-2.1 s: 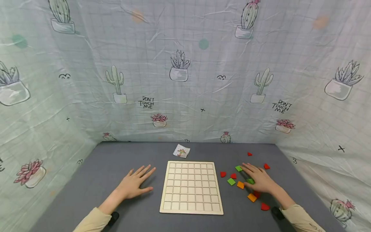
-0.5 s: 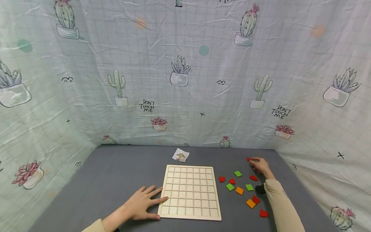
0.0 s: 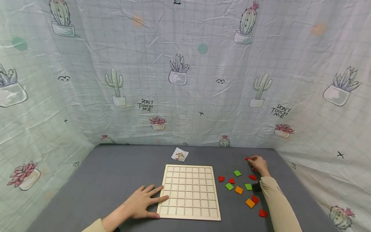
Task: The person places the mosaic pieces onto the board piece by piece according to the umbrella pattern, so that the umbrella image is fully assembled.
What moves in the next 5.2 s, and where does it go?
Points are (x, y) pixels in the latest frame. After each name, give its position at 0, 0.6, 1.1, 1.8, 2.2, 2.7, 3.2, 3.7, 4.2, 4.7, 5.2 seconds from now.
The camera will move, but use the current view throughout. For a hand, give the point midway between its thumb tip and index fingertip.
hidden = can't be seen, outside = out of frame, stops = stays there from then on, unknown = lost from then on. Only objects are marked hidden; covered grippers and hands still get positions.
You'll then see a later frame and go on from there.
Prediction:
small red triangle tile: (247, 159) (247, 160) (246, 166) (245, 167) (245, 167) (244, 165) (234, 165) (217, 171) (197, 175) (189, 173) (188, 175)
right hand: (250, 162) (247, 162) (246, 168) (245, 169) (245, 170) (244, 168) (234, 167) (216, 172) (196, 176) (189, 174) (186, 174)

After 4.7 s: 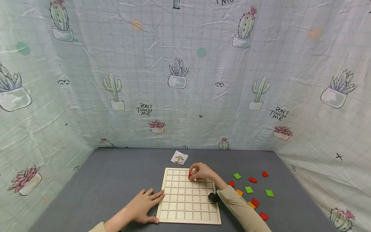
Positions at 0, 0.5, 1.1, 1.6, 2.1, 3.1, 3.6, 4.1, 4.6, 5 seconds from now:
right hand: (189, 177) (187, 176) (187, 178) (187, 179) (192, 178) (233, 172) (249, 176) (253, 181) stops

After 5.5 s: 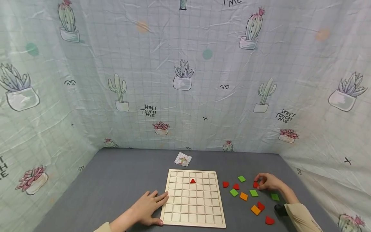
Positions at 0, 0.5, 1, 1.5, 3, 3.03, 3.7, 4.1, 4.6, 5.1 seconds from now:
red quarter-circle tile: (256, 185) (256, 184) (249, 182) (226, 178) (186, 186) stops
right hand: (256, 186) (256, 186) (249, 183) (226, 179) (188, 188) (188, 188) (189, 187) (205, 183) (228, 178) (240, 179)

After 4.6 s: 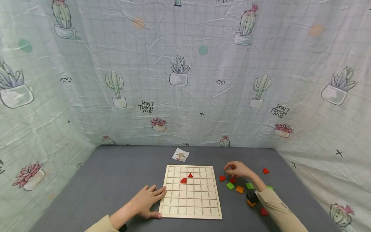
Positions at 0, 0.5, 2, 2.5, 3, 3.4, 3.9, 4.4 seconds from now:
green square tile: (238, 173) (238, 173) (238, 171) (224, 174) (205, 176) (196, 178) (191, 180) (190, 180)
right hand: (224, 172) (236, 173) (238, 174) (225, 175) (206, 177) (196, 179) (192, 181) (190, 182)

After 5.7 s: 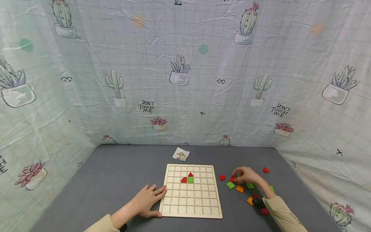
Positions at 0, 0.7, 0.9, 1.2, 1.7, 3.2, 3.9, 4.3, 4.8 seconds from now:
red quarter-circle tile: (232, 179) (234, 175) (234, 175) (235, 176) (235, 177) (217, 177) (200, 179) (198, 180) (197, 180)
right hand: (232, 179) (235, 179) (235, 177) (234, 177) (234, 178) (216, 178) (198, 180) stops

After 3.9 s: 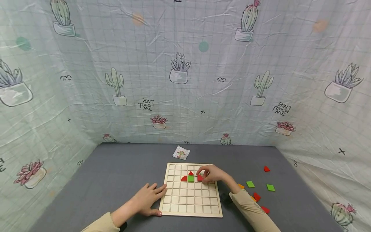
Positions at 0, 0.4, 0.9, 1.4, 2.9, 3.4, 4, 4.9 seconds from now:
right hand: (198, 179) (196, 179) (197, 180) (198, 181) (218, 175) stops

